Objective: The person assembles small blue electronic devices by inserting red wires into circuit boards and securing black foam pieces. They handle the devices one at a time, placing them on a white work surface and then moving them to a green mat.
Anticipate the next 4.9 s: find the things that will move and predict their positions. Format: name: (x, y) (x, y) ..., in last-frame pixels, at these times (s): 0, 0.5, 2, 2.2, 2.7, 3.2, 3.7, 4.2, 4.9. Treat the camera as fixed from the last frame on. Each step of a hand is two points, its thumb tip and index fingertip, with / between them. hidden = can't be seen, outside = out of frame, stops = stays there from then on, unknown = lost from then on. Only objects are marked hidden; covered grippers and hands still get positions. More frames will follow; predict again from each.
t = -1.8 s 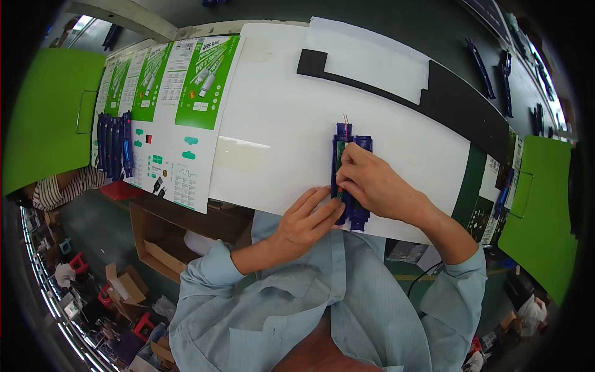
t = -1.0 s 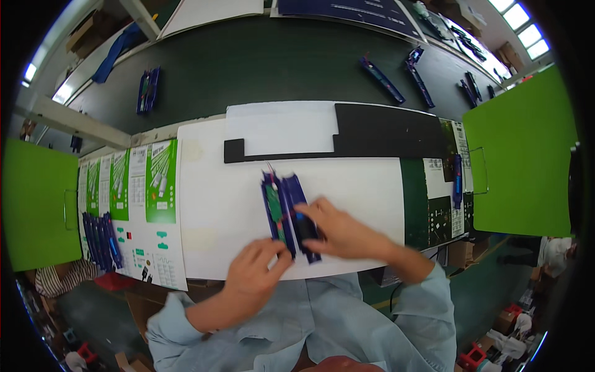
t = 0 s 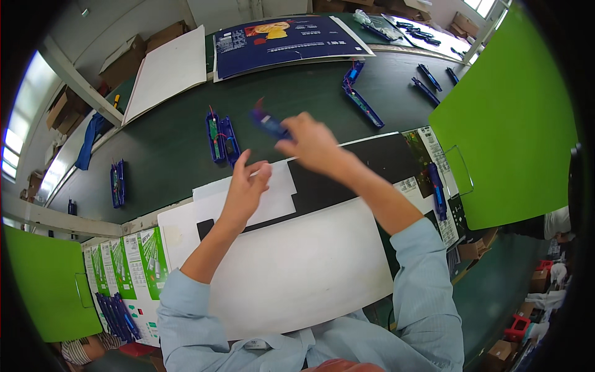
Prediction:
blue casing half with circuit board: (277, 128) (249, 303) (254, 302) (254, 303) (254, 303) (254, 303) (261, 288) (262, 288) (255, 303)
blue casing half with battery: (354, 73) (351, 77) (270, 285) (270, 285) (270, 285) (270, 285) (276, 276) (275, 279) (273, 286)
small black foam piece: hidden hidden hidden hidden (221, 218) (267, 265) (283, 286) (276, 291) hidden
left hand: (264, 165)/(258, 156) (246, 292)/(240, 280) (242, 278)/(234, 264) (222, 255)/(214, 244) (225, 235)/(216, 231) (258, 297)/(254, 289) (287, 319)/(289, 310) (288, 319)/(289, 309) (252, 279)/(252, 274)
right hand: (282, 146)/(286, 129) (348, 71)/(358, 64) (276, 288)/(272, 279) (238, 227)/(235, 221) (220, 217)/(226, 210) (264, 260)/(267, 256) (283, 287)/(286, 282) (265, 272)/(268, 264) (261, 278)/(259, 272)

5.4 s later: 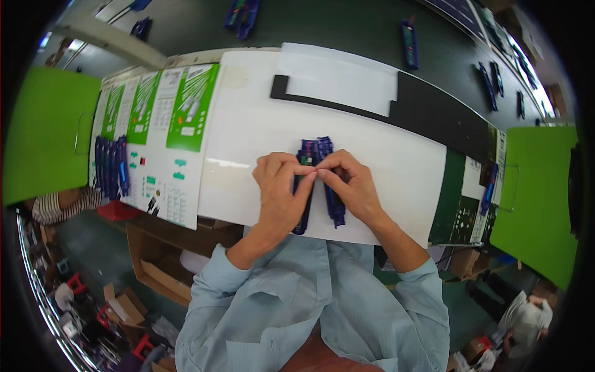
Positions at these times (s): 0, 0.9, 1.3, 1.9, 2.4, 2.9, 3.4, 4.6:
blue casing half with circuit board: (304, 188) (296, 184) (298, 183) (300, 182) (302, 181) (303, 179) (303, 179) (240, 1)
blue casing half with battery: (331, 182) (311, 194) (308, 192) (305, 192) (304, 192) (304, 190) (309, 193) (255, 4)
blue casing half with circuit board: (409, 45) (409, 45) (409, 45) (409, 45) (409, 45) (409, 45) (409, 45) (325, 10)
blue casing half with circuit board: (487, 86) (487, 86) (487, 86) (487, 86) (487, 86) (487, 86) (487, 86) (439, 52)
left hand: (312, 176)/(309, 171) (300, 210)/(298, 200) (301, 209)/(300, 199) (320, 242)/(311, 214) (317, 237)/(310, 214) (317, 236)/(309, 215) (315, 237)/(308, 213) (346, 32)/(341, 15)
right hand: (320, 174)/(321, 170) (309, 197)/(307, 193) (309, 200)/(304, 194) (310, 198)/(310, 195) (314, 195)/(313, 192) (315, 199)/(309, 195) (325, 202)/(330, 166) (443, 64)/(456, 55)

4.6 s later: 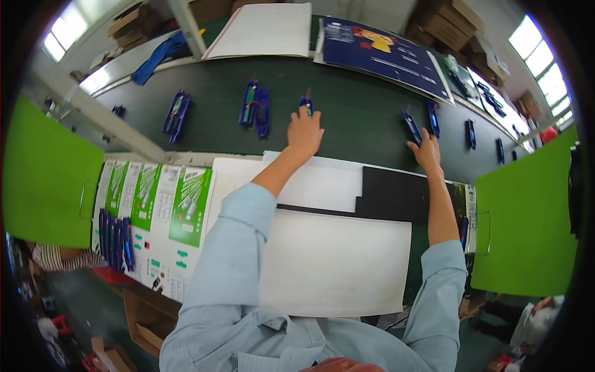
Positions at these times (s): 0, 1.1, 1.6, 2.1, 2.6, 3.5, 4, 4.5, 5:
blue casing half with circuit board: (306, 113) (155, 222) stops
blue casing half with circuit board: (412, 128) (335, 237) (295, 268) (299, 268) (299, 268) (303, 259) (299, 259) (290, 264) (291, 267)
blue casing half with battery: (433, 119) (345, 214) (316, 266) (318, 265) (318, 265) (318, 261) (316, 266) (314, 272) (312, 276)
small black foam piece: hidden hidden hidden (275, 188) (296, 205) (319, 272) (315, 276) hidden hidden
left hand: (325, 130)/(320, 113) (325, 259)/(309, 231) (293, 253)/(285, 228) (273, 203)/(266, 184) (271, 208)/(266, 193) (306, 303)/(317, 293) (306, 305)/(314, 297) (309, 289)/(314, 272) (296, 276)/(302, 264)
right hand: (414, 141)/(426, 129) (348, 252)/(353, 232) (307, 305)/(309, 284) (274, 187)/(279, 177) (301, 203)/(304, 198) (320, 268)/(323, 264) (312, 253)/(315, 252) (309, 256)/(311, 255) (307, 263)/(310, 261)

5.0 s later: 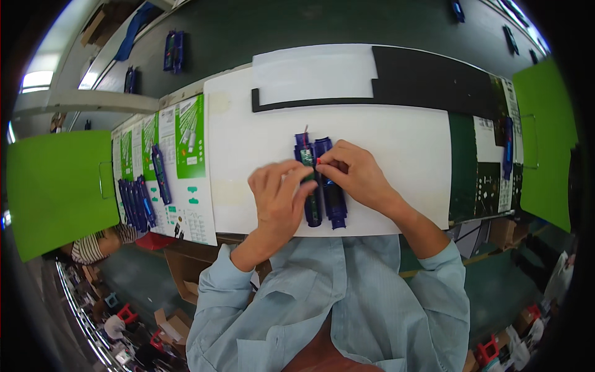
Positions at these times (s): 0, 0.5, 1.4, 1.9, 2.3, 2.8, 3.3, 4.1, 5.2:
blue casing half with circuit board: (308, 179) (301, 182) (289, 185) (286, 182) (283, 181) (283, 178) (286, 85) (166, 55) (166, 55)
blue casing half with battery: (331, 183) (318, 186) (282, 196) (266, 200) (250, 200) (246, 195) (318, 96) (173, 52) (173, 52)
blue casing half with battery: (457, 10) (457, 10) (457, 10) (457, 10) (457, 10) (457, 10) (457, 10) (422, 4) (317, 181)
left hand: (311, 186)/(313, 169) (307, 176)/(306, 171) (310, 199)/(309, 191) (326, 226)/(320, 207) (327, 226)/(322, 209) (323, 225)/(319, 208) (297, 150)/(296, 139) (257, 168)/(255, 162) (266, 123)/(248, 100)
right hand: (321, 169)/(325, 166) (317, 178)/(317, 172) (317, 188)/(314, 184) (319, 189)/(319, 185) (318, 188)/(319, 185) (321, 193)/(313, 173) (325, 131)/(309, 96) (417, 11)/(419, 5) (274, 83)/(270, 78)

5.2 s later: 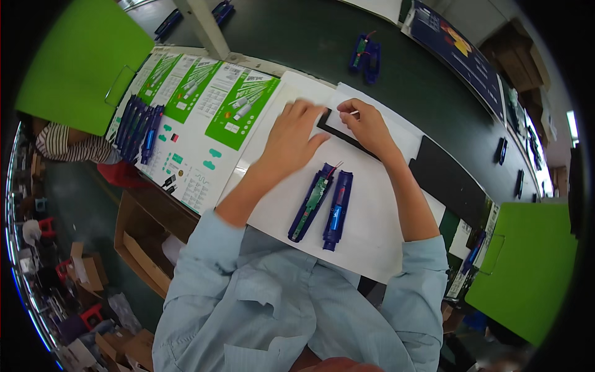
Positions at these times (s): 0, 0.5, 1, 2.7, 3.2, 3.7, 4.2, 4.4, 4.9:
blue casing half with battery: (337, 210) (337, 210) (337, 210) (342, 208) (331, 224) stops
small black foam piece: (324, 117) (322, 121) (315, 120) (337, 222) hidden hidden hidden hidden hidden
left hand: (324, 142)/(323, 115) (327, 142)/(330, 109) (322, 141)/(327, 111) (322, 253)/(334, 244) (320, 217)/(335, 209) (322, 211)/(325, 206) (313, 222)/(313, 212) (302, 232)/(303, 218) (303, 230)/(304, 216)
right hand: (343, 115)/(341, 108) (329, 118)/(332, 111) (319, 123)/(317, 110) (340, 217)/(345, 206) (334, 209)/(336, 206) (326, 219)/(328, 215) (329, 218)/(331, 214) (318, 220)/(320, 215) (319, 214)/(319, 211)

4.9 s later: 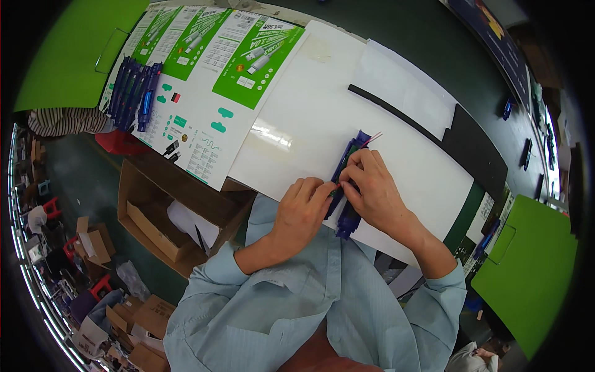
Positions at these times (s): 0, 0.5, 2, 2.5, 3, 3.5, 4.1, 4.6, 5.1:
blue casing half with circuit board: (346, 175) (347, 172) (347, 173) (348, 171) (349, 171) (347, 171) (346, 172) (409, 17) (404, 12)
blue casing half with battery: (356, 197) (354, 195) (357, 194) (356, 195) (355, 195) (358, 195) (361, 200) (422, 35) (416, 29)
blue casing half with battery: (525, 153) (525, 153) (525, 153) (525, 153) (525, 153) (525, 153) (525, 153) (525, 153) (514, 118)
left hand: (327, 201)/(331, 187) (334, 207)/(331, 192) (331, 229)/(332, 204) (332, 229)/(333, 204) (332, 229)/(333, 203) (333, 227)/(332, 202) (325, 224)/(333, 205) (413, 45)/(416, 33) (403, 149)/(415, 143)
right hand: (347, 185)/(347, 181) (347, 184)/(348, 182) (348, 188)/(346, 181) (346, 191)/(344, 181) (346, 186)/(345, 183) (354, 194)/(353, 177) (349, 214)/(369, 169) (423, 41)/(433, 41) (503, 122)/(510, 125)

